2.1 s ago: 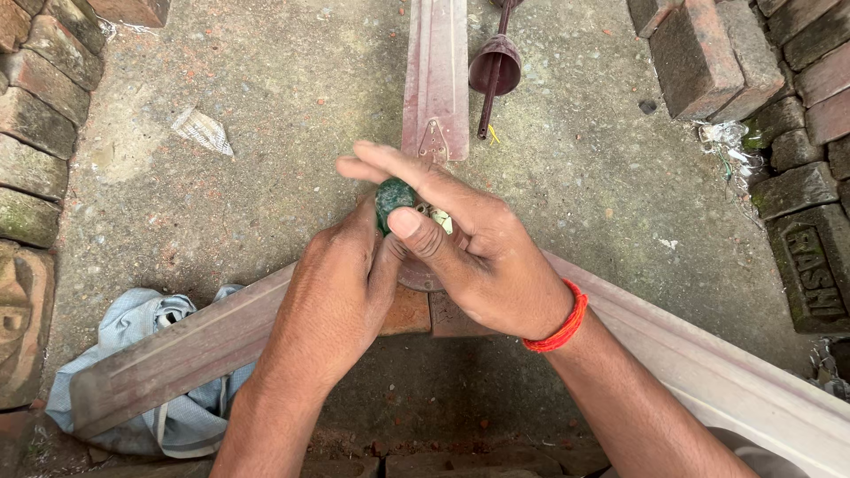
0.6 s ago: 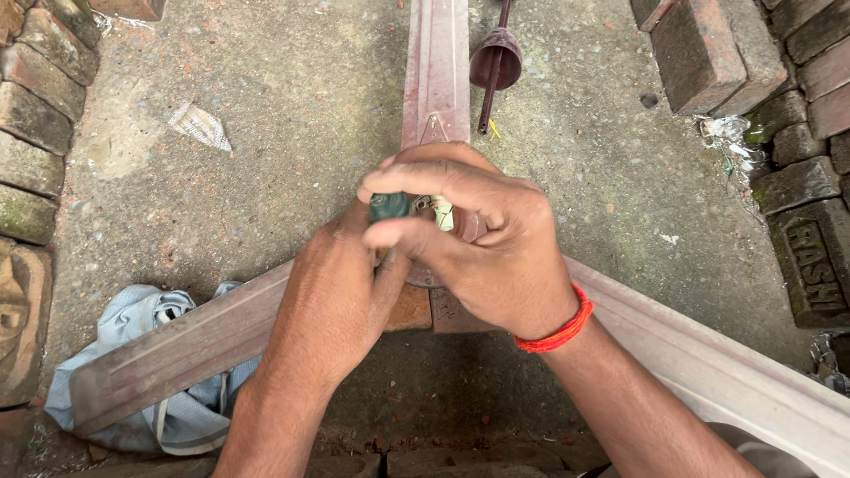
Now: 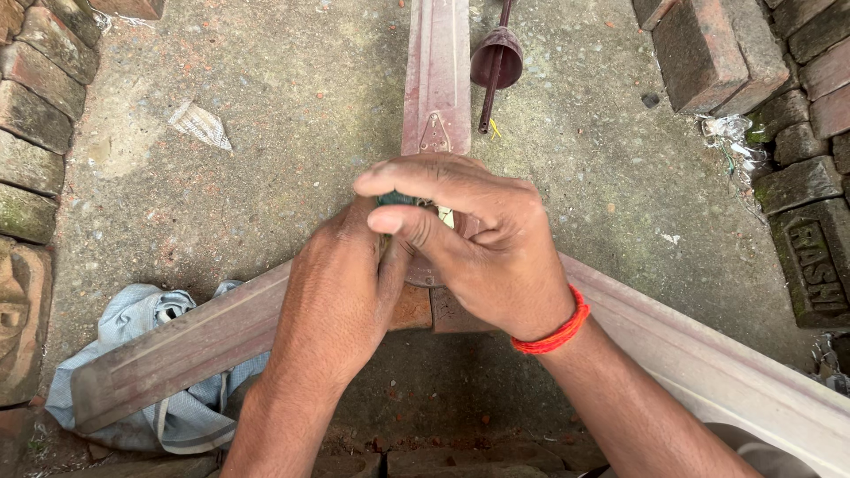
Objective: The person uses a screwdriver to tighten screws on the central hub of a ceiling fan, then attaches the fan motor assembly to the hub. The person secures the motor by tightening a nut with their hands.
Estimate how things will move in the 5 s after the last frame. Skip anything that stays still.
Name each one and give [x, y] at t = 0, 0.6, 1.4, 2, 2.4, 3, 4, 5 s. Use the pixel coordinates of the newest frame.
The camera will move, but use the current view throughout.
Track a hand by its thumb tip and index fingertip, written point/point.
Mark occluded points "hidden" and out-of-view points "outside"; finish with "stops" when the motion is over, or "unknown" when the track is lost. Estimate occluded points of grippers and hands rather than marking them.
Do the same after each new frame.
green-handled screwdriver: [394, 202] [391, 201] [412, 201] [410, 191] [407, 202] [415, 201] stops
left hand: [409, 229]/[390, 205] [405, 223]/[385, 197] [410, 231]/[393, 195] [397, 221]/[396, 169] [407, 228]/[399, 180] [415, 232]/[407, 174] [399, 234]/[408, 197] [405, 235]/[402, 199]
right hand: [388, 222]/[368, 185] [394, 220]/[376, 187] [398, 217]/[390, 181] [392, 219]/[384, 163] [382, 218]/[388, 191] [379, 223]/[396, 179] [379, 213]/[389, 163] [381, 223]/[378, 172]

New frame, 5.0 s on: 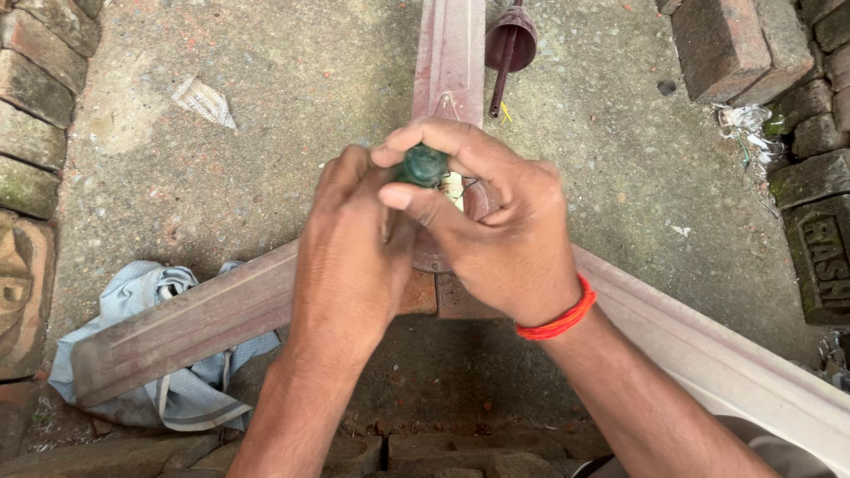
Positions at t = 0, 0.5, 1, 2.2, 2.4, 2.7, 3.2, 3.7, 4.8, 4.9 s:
green-handled screwdriver: [421, 170] [423, 165] [425, 152] [401, 167] [418, 167] [381, 174] [404, 177] [433, 167] [422, 164] [425, 161]
left hand: [412, 213]/[410, 175] [419, 213]/[410, 151] [417, 205]/[409, 147] [391, 225]/[381, 147] [421, 210]/[407, 144] [393, 204]/[370, 142] [402, 209]/[395, 157] [407, 210]/[401, 152] [415, 202]/[397, 157] [404, 205]/[400, 157]
right hand: [389, 197]/[387, 141] [405, 184]/[421, 137] [414, 168]/[425, 127] [420, 189]/[396, 144] [399, 187]/[412, 136] [391, 208]/[367, 152] [389, 205]/[401, 154] [402, 195]/[402, 137] [408, 183]/[394, 138] [405, 183]/[399, 144]

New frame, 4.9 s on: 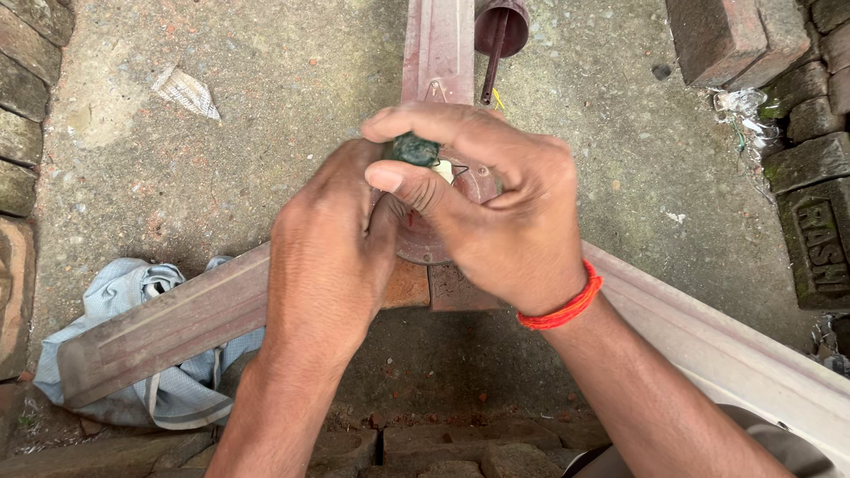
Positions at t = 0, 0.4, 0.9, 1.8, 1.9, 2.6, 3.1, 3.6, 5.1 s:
green-handled screwdriver: [413, 153] [393, 184] [402, 154] [385, 155] [390, 146] [407, 150] [380, 165] [401, 166] [381, 184]
left hand: [392, 200]/[387, 148] [419, 208]/[391, 151] [378, 205]/[387, 152] [390, 204]/[394, 131] [385, 201]/[379, 128] [384, 234]/[395, 145] [380, 217]/[380, 157] [394, 219]/[391, 144] [392, 219]/[386, 182]
right hand: [390, 178]/[382, 134] [388, 168]/[378, 130] [381, 177]/[373, 121] [386, 172]/[381, 114] [388, 175]/[392, 113] [392, 173]/[408, 120] [378, 200]/[375, 124] [377, 198]/[401, 146] [360, 216]/[355, 163]

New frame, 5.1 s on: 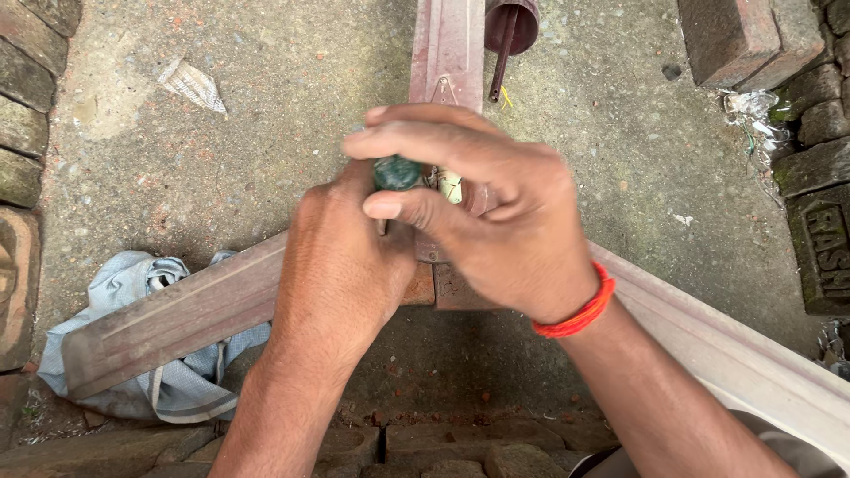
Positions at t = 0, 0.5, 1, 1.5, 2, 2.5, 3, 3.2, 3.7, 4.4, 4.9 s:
green-handled screwdriver: [396, 177] [424, 155] [363, 180] [338, 187] [310, 195] [279, 204] [322, 175] [318, 147] [370, 136] [354, 156] [342, 171]
left hand: [404, 212]/[399, 175] [415, 205]/[402, 205] [388, 257]/[350, 195] [347, 293]/[317, 227] [369, 303]/[348, 236] [380, 310]/[366, 243] [382, 311]/[366, 244] [382, 309]/[366, 248] [406, 224]/[390, 169] [393, 181]/[405, 180] [359, 189]/[371, 166]
right hand: [377, 208]/[374, 154] [395, 180]/[389, 140] [372, 182]/[337, 149] [383, 224]/[389, 213] [342, 204]/[287, 197] [266, 236]/[235, 235] [319, 199]/[266, 165] [317, 163]/[264, 119] [338, 158]/[313, 115] [250, 54]/[363, 147] [196, 84]/[287, 174]

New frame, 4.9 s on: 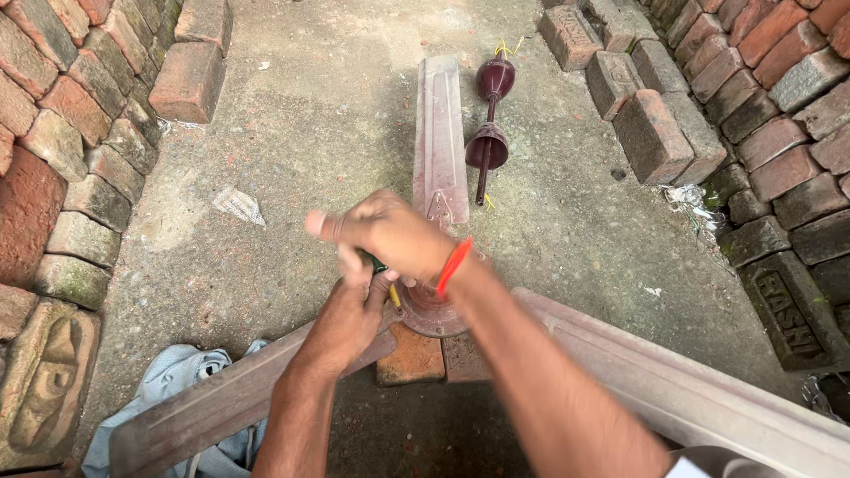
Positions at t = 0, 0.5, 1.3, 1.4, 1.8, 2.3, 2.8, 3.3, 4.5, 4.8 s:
green-handled screwdriver: [379, 266] [381, 280] [385, 301] [386, 297] [391, 282] [398, 259] [404, 257] [411, 257] [426, 255] [440, 234]
left hand: [386, 279]/[392, 264] [382, 295]/[393, 280] [381, 286]/[384, 284] [384, 290]/[387, 283] [390, 294]/[396, 286] [368, 372]/[351, 300] [359, 379]/[365, 299] [367, 381]/[365, 300] [358, 374]/[365, 293] [381, 381]/[372, 299]
right hand: [309, 221]/[353, 267] [322, 216]/[350, 264] [313, 212]/[350, 263] [326, 208]/[347, 260] [348, 190]/[354, 249] [364, 190]/[389, 237] [376, 185]/[398, 229] [381, 181]/[404, 231] [395, 181]/[413, 225] [415, 177]/[434, 225]

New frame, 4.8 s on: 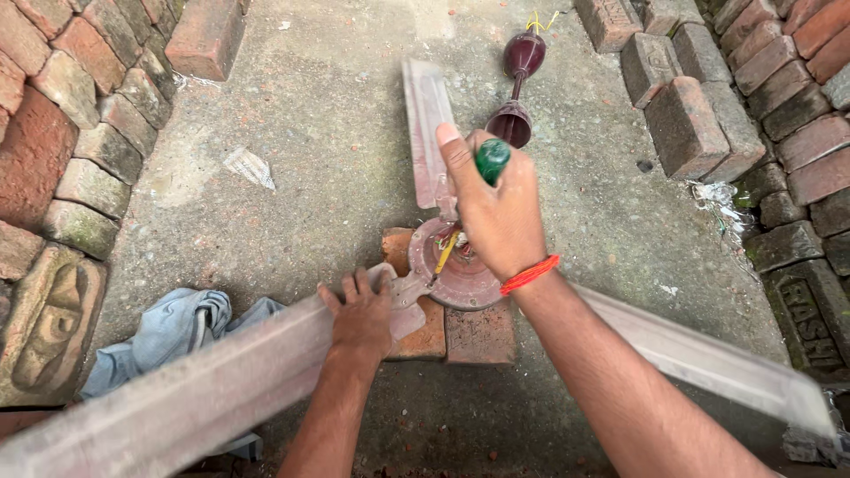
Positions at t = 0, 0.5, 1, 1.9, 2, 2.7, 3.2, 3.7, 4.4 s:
green-handled screwdriver: [469, 203] [460, 196] [463, 189] [427, 211] [425, 211] [461, 189] [452, 194] stops
left hand: [390, 353]/[387, 271] [407, 360]/[385, 277] [415, 282]/[396, 246] [410, 236]/[400, 190] [413, 230]/[408, 171] [417, 250]/[411, 200] [416, 255]/[411, 202] [420, 245]/[414, 196] [424, 238]/[423, 192]
right hand: [448, 138]/[464, 193] [432, 175]/[463, 177] [448, 178]/[460, 159] [412, 219]/[418, 186] [412, 225]/[413, 193] [461, 176]/[465, 138] [449, 187]/[454, 146] stops

